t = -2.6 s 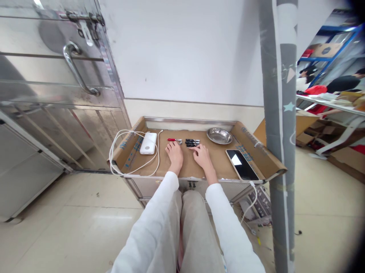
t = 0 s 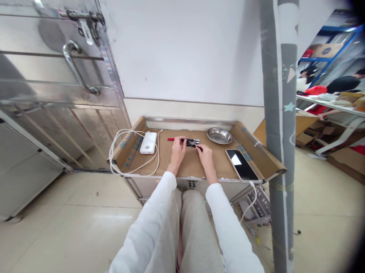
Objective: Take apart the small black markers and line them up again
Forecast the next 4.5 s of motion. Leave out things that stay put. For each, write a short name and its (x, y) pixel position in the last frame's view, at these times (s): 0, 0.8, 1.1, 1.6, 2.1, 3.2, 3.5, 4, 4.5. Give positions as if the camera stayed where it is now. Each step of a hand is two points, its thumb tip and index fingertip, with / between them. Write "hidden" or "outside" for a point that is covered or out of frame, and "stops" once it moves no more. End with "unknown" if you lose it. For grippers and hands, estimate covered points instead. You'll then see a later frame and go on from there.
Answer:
red marker: (173, 140) (173, 140) (173, 140) (173, 140) (173, 140) (173, 140) (177, 140) (190, 143) (190, 145)
left hand: (186, 141)/(185, 139) (190, 146)/(192, 146) (189, 149)/(192, 148) (191, 151)/(191, 151) (190, 149)/(190, 149) (178, 145)/(176, 138) (174, 144)/(175, 143) (190, 145)/(190, 141) (185, 141)/(185, 138)

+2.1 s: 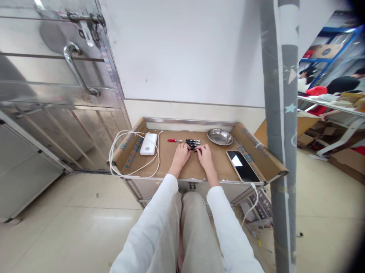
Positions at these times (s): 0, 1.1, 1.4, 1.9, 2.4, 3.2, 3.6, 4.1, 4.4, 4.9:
red marker: (175, 140) (175, 140) (177, 141) (190, 144) (191, 147) (194, 150) stops
left hand: (190, 150)/(190, 150) (178, 147)/(177, 139) (175, 145)/(175, 144) (191, 146)/(191, 142) (185, 143)/(185, 139) (191, 153)/(192, 152) (188, 151)/(189, 149) (191, 152)/(192, 151) (190, 152)/(190, 152) (187, 151)/(187, 151)

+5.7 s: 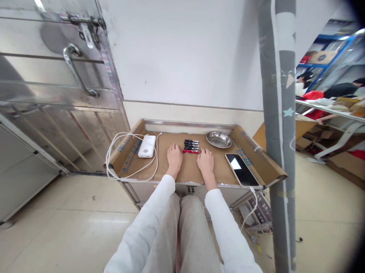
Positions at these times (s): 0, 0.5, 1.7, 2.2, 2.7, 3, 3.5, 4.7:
left hand: (177, 151)/(178, 147) (177, 151)/(178, 147) (184, 152)/(185, 151) (187, 153)/(187, 152) (189, 151)/(189, 151) stops
right hand: (202, 155)/(202, 150) (201, 155)/(200, 150) (198, 155)/(198, 153) (198, 155)/(198, 154) (196, 152)/(194, 152) (197, 152)/(195, 152) (195, 153)/(192, 153) (194, 154)/(192, 147)

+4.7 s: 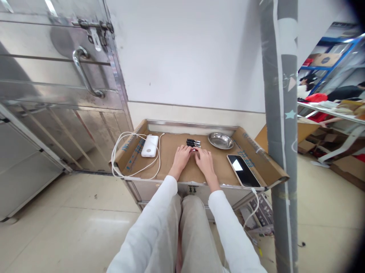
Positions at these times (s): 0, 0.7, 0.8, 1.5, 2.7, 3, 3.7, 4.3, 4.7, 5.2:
red marker: (192, 150) (174, 147) stops
small black marker: (194, 147) (192, 147) (192, 147) (193, 149) (194, 149) (193, 148) (193, 152) (190, 148) (176, 146) (176, 147)
left hand: (192, 151)/(192, 150) (178, 146)/(179, 146) (178, 146)/(180, 145) (187, 150)/(188, 149) (192, 149)/(194, 148) (192, 149)/(193, 149) (194, 154)/(194, 151) (191, 150)/(192, 148) (177, 148)/(177, 147) (176, 150)/(177, 146)

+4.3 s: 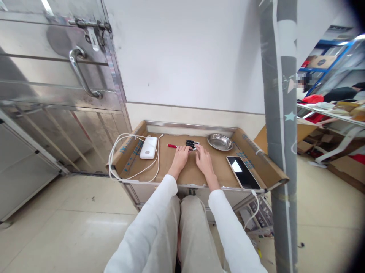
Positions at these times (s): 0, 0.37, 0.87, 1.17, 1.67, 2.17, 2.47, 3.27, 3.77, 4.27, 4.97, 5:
small black marker: (190, 149) (175, 148) stops
small black marker: (193, 146) (193, 146) (192, 146) (192, 146) (193, 149) (193, 151) (193, 152) (193, 152) (181, 150) (175, 150) stops
left hand: (190, 152)/(191, 150) (176, 150)/(176, 148) (175, 152)/(176, 147) (177, 150)/(178, 146) (188, 151)/(191, 149) (191, 151)/(191, 152) (192, 151)/(194, 152) (193, 154)/(192, 153) (184, 151)/(183, 150) (176, 152)/(178, 150) (190, 150)/(192, 150) (190, 150)/(192, 151)

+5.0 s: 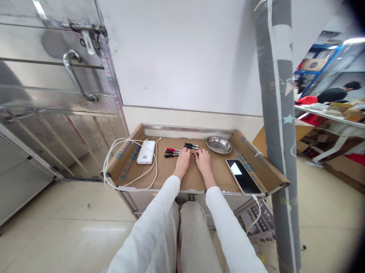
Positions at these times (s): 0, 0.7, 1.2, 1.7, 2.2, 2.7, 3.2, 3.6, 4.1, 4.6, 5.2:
small black marker: (193, 153) (193, 154) (194, 159) (188, 155) (173, 157) stops
small black marker: (192, 146) (192, 146) (192, 146) (192, 146) (192, 146) (192, 146) (192, 145) (191, 145) (191, 145) (191, 145) (192, 162)
left hand: (189, 153)/(191, 154) (190, 154)/(195, 149) (198, 161)/(196, 158) (190, 156)/(190, 155) (174, 158)/(174, 156) (177, 157)/(176, 155) (183, 158)/(185, 154) (187, 155)/(188, 155) (188, 155)/(191, 154) (191, 153)/(194, 148) (195, 162)/(194, 160)
right hand: (197, 154)/(196, 154) (198, 155)/(195, 155) (202, 155)/(199, 154) (196, 158)/(191, 153) (191, 158)/(188, 153) (183, 155)/(183, 154) (196, 153)/(194, 147) (196, 153)/(194, 152) (194, 155)/(192, 154) (200, 152)/(198, 152) (201, 152)/(198, 151)

